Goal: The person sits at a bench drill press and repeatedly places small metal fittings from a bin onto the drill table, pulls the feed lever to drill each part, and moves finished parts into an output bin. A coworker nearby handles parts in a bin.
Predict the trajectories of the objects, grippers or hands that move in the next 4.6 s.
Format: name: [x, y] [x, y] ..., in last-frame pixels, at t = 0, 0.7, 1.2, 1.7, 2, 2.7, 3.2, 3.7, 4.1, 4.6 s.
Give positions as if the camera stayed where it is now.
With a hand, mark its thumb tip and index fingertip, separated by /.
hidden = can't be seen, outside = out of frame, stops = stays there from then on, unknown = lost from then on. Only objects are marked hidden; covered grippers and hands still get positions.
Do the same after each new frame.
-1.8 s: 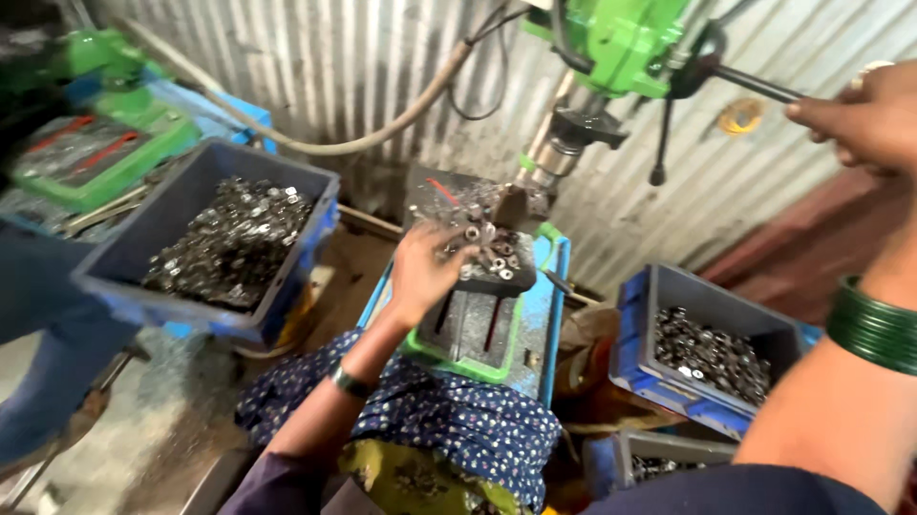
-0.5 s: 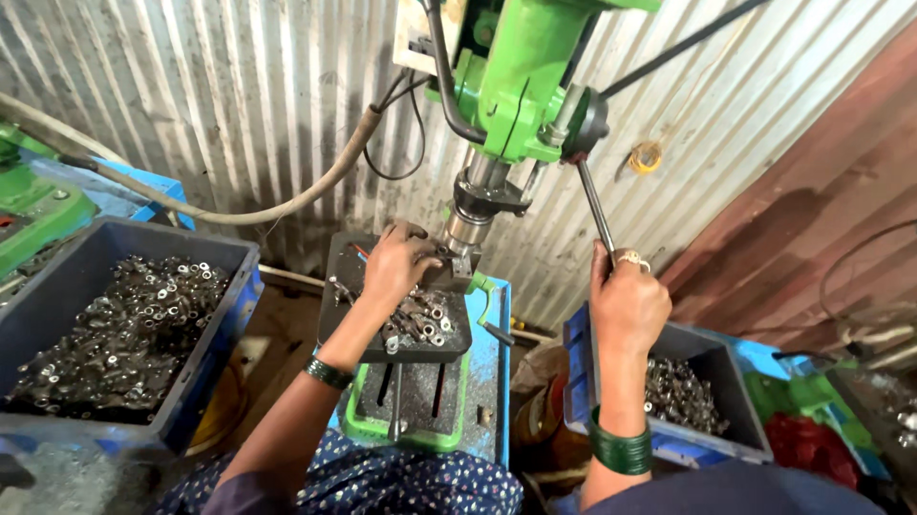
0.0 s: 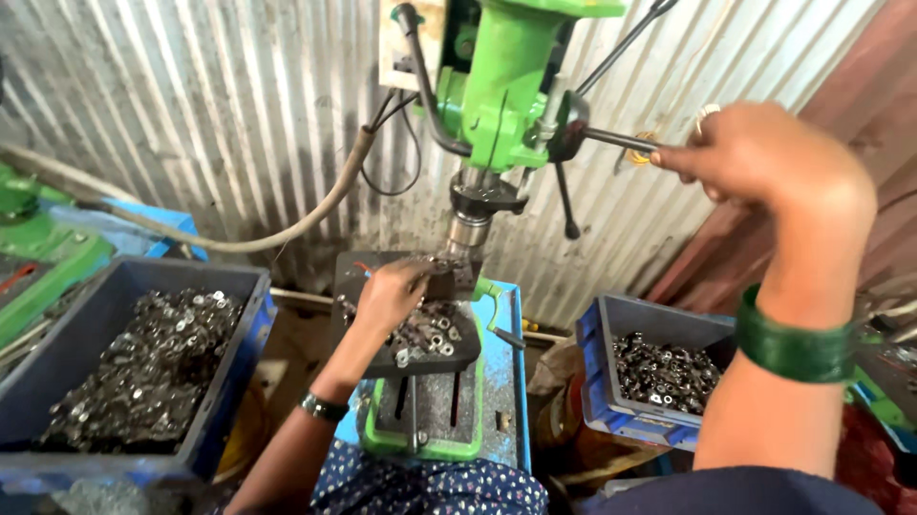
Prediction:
drill press feed lever: [619, 140] [617, 138] [616, 140] [607, 180] [590, 207] [625, 167] [649, 141] [630, 146] [622, 147] [619, 148]
small metal fitting: hidden hidden hidden hidden hidden hidden hidden [381, 311] [439, 277] [441, 259]
left hand: [427, 278]/[431, 263] [426, 281]/[427, 263] [422, 281]/[427, 263] [432, 269]/[427, 257] [431, 268]/[418, 256] [294, 278]/[266, 264] [387, 306]/[374, 278] [400, 306]/[379, 295] [423, 266]/[425, 253] [427, 242]/[427, 251]
right hand: [658, 160]/[707, 183] [660, 157]/[714, 181] [661, 160]/[717, 186] [625, 212]/[667, 241] [600, 248]/[622, 271] unknown

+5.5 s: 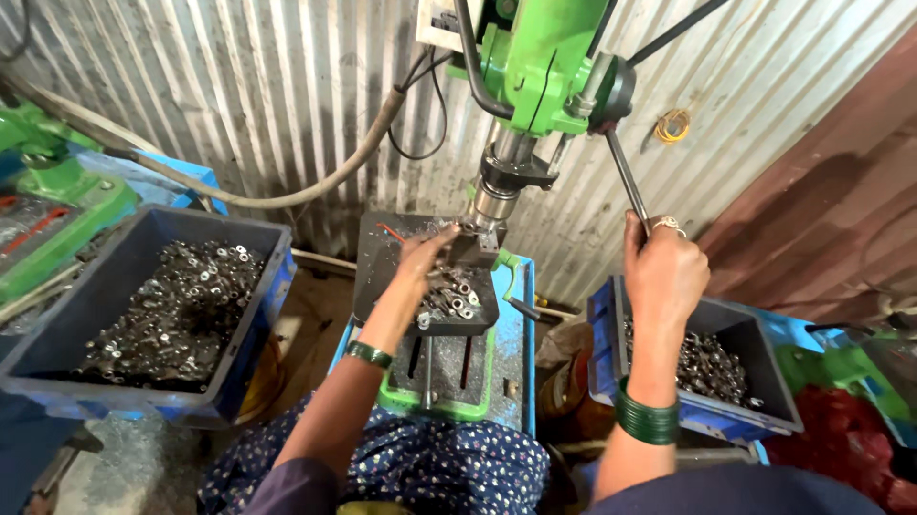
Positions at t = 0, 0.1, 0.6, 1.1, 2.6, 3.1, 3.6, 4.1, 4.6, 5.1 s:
drill press feed lever: [626, 175] [624, 176] [644, 153] [651, 155] [656, 104] [654, 109] [625, 177] [631, 181] [681, 110] [662, 178]
left hand: [456, 223]/[450, 237] [436, 232]/[431, 245] [397, 234]/[399, 242] [404, 219]/[408, 222] [458, 221]/[455, 231] [474, 218]/[473, 228] [456, 237]/[458, 228] [458, 241]/[457, 236] [457, 236]/[461, 230] [475, 243]/[474, 239]
right hand: [630, 211]/[651, 237] [630, 217]/[649, 243] [659, 181]/[696, 202] [667, 185]/[713, 219] [693, 120]/[734, 140] [690, 128]/[739, 157] [633, 218]/[651, 245] [640, 223]/[662, 252] [730, 127]/[779, 144] [670, 238]/[688, 262]

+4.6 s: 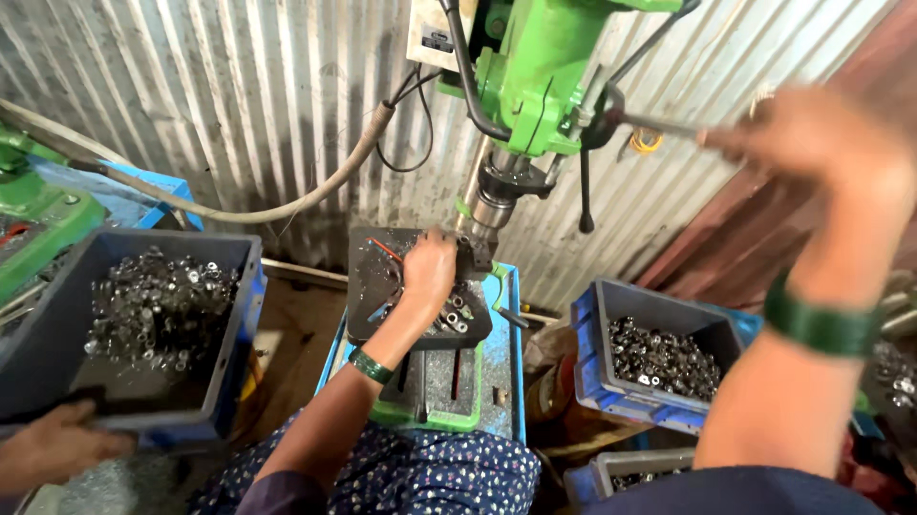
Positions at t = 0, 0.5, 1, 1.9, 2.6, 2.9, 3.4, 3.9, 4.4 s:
drill press feed lever: [659, 126] [641, 189] [657, 170] hidden hidden [677, 124] [660, 124] [648, 127] [647, 127]
small metal fitting: [457, 240] hidden hidden [352, 321] hidden hidden hidden hidden hidden
small metal fitting: hidden hidden hidden hidden hidden [405, 315] [440, 261] [457, 255] [457, 253]
left hand: [445, 247]/[448, 242] [462, 254]/[460, 249] [472, 239]/[470, 233] [320, 334]/[322, 329] [331, 332]/[328, 325] [410, 314]/[389, 303] [454, 271]/[444, 246] [466, 266]/[459, 252] [466, 262]/[457, 245]
right hand: [706, 143]/[750, 158] [651, 247]/[668, 269] [670, 222]/[690, 241] unknown

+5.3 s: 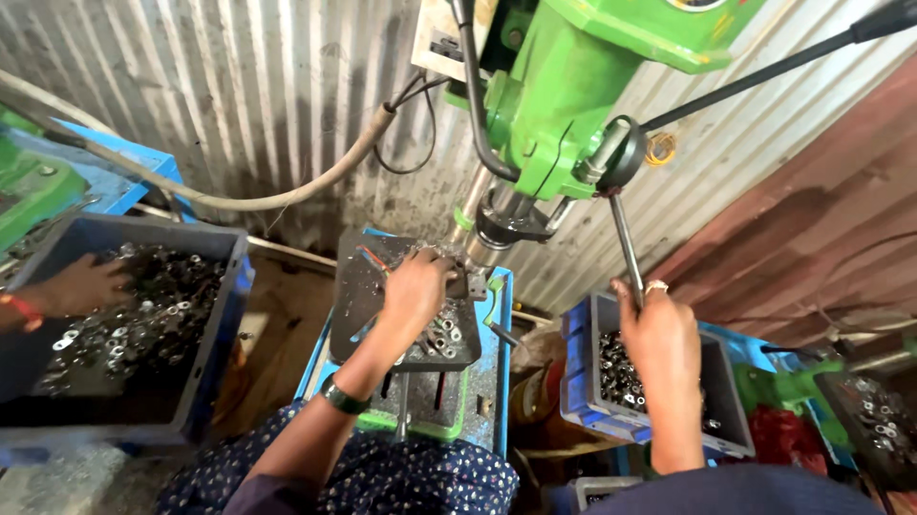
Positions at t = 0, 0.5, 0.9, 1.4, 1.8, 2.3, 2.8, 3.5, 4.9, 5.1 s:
drill press feed lever: [625, 243] [615, 225] [664, 161] [608, 234] [635, 211] [655, 171] [650, 195] [610, 238] [670, 166] [665, 167]
small metal fitting: hidden hidden hidden hidden hidden hidden hidden hidden [384, 252] [433, 257]
left hand: [451, 277]/[449, 269] [433, 268]/[447, 249] [434, 266]/[450, 247] [426, 273]/[441, 258] [435, 265]/[434, 257] [434, 256]/[426, 267] [435, 259]/[430, 263] [431, 264]/[422, 259] [397, 249]/[399, 238] [429, 249]/[430, 234]
right hand: [618, 284]/[638, 307] [617, 265]/[642, 288] [701, 203]/[724, 212] [612, 276]/[627, 292] [645, 246]/[678, 274] [687, 204]/[720, 227] [671, 228]/[710, 244] [616, 280]/[631, 302] [710, 189]/[744, 208] [706, 194]/[743, 214]

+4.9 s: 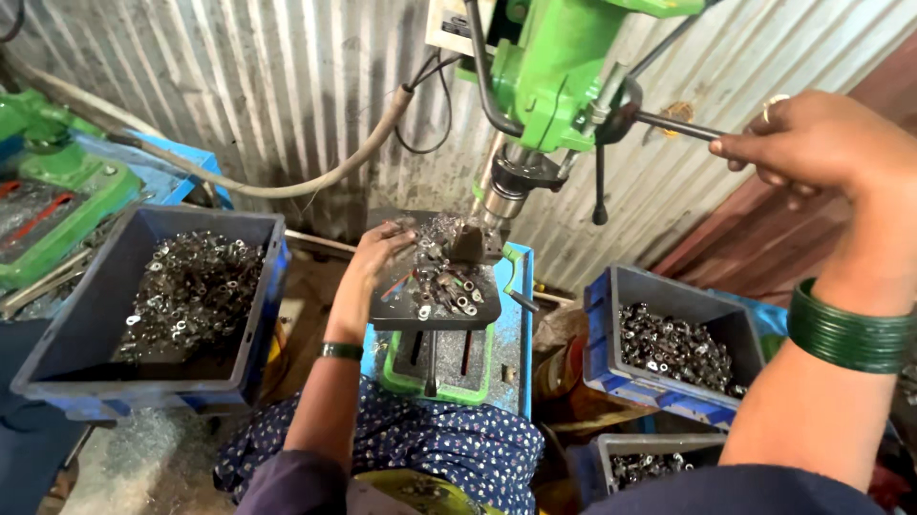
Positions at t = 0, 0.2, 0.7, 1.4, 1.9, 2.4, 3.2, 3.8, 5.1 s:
drill press feed lever: [678, 127] [672, 128] [670, 133] [662, 164] [663, 184] [673, 157] [681, 119] [624, 196] [684, 108]
small metal fitting: [408, 229] [454, 231] [467, 234] [466, 224] [482, 218] [476, 227] [471, 233] [464, 235] hidden
left hand: [420, 225]/[421, 215] [449, 224]/[450, 210] [463, 231]/[459, 220] [484, 231]/[476, 214] [481, 243]/[486, 226] [464, 255]/[477, 224] [464, 230]/[457, 243] [460, 237]/[452, 239] [380, 219]/[365, 219]
right hand: [717, 147]/[753, 163] [713, 151]/[752, 169] [711, 158]/[750, 183] [680, 202]/[723, 227] [671, 247]/[687, 268] [691, 185]/[725, 207] [729, 137]/[763, 159] [636, 240]/[654, 265] [731, 115]/[755, 138]

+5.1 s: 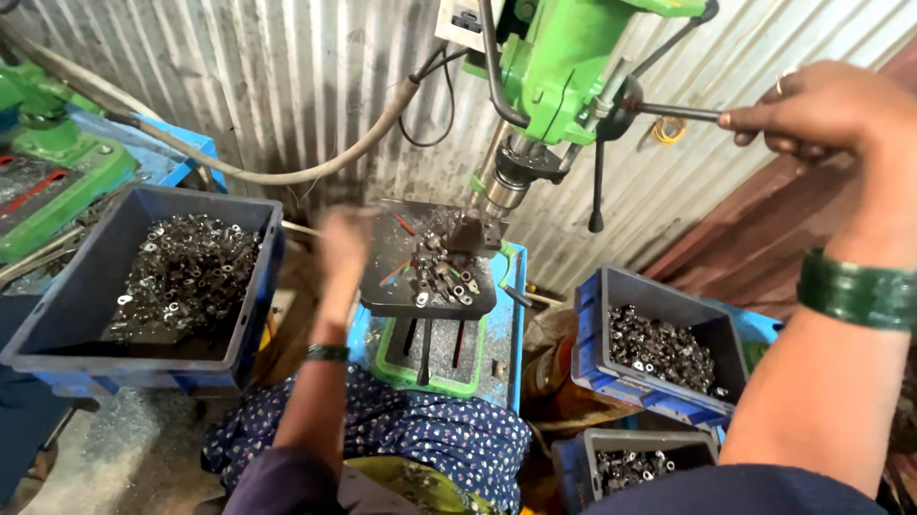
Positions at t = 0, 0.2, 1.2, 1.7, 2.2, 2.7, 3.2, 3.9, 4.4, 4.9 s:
drill press feed lever: [679, 113] [680, 114] [675, 121] [636, 194] [634, 199] [690, 114] [670, 142] [643, 201] [636, 197] [671, 117]
left hand: [379, 209]/[364, 208] [377, 226]/[358, 225] [471, 225]/[469, 212] [475, 232]/[469, 223] [455, 245]/[469, 226] [458, 233]/[454, 223] [467, 226]/[458, 229] [472, 236]/[449, 227] [468, 230]/[451, 225] [464, 210]/[454, 235]
right hand: [723, 121]/[746, 145] [716, 125]/[748, 147] [727, 135]/[756, 154] [639, 233]/[656, 265] [637, 241]/[653, 267] [734, 123]/[771, 149] [702, 166]/[745, 187] [647, 249]/[656, 266] [641, 236]/[661, 263] [719, 127]/[765, 158]

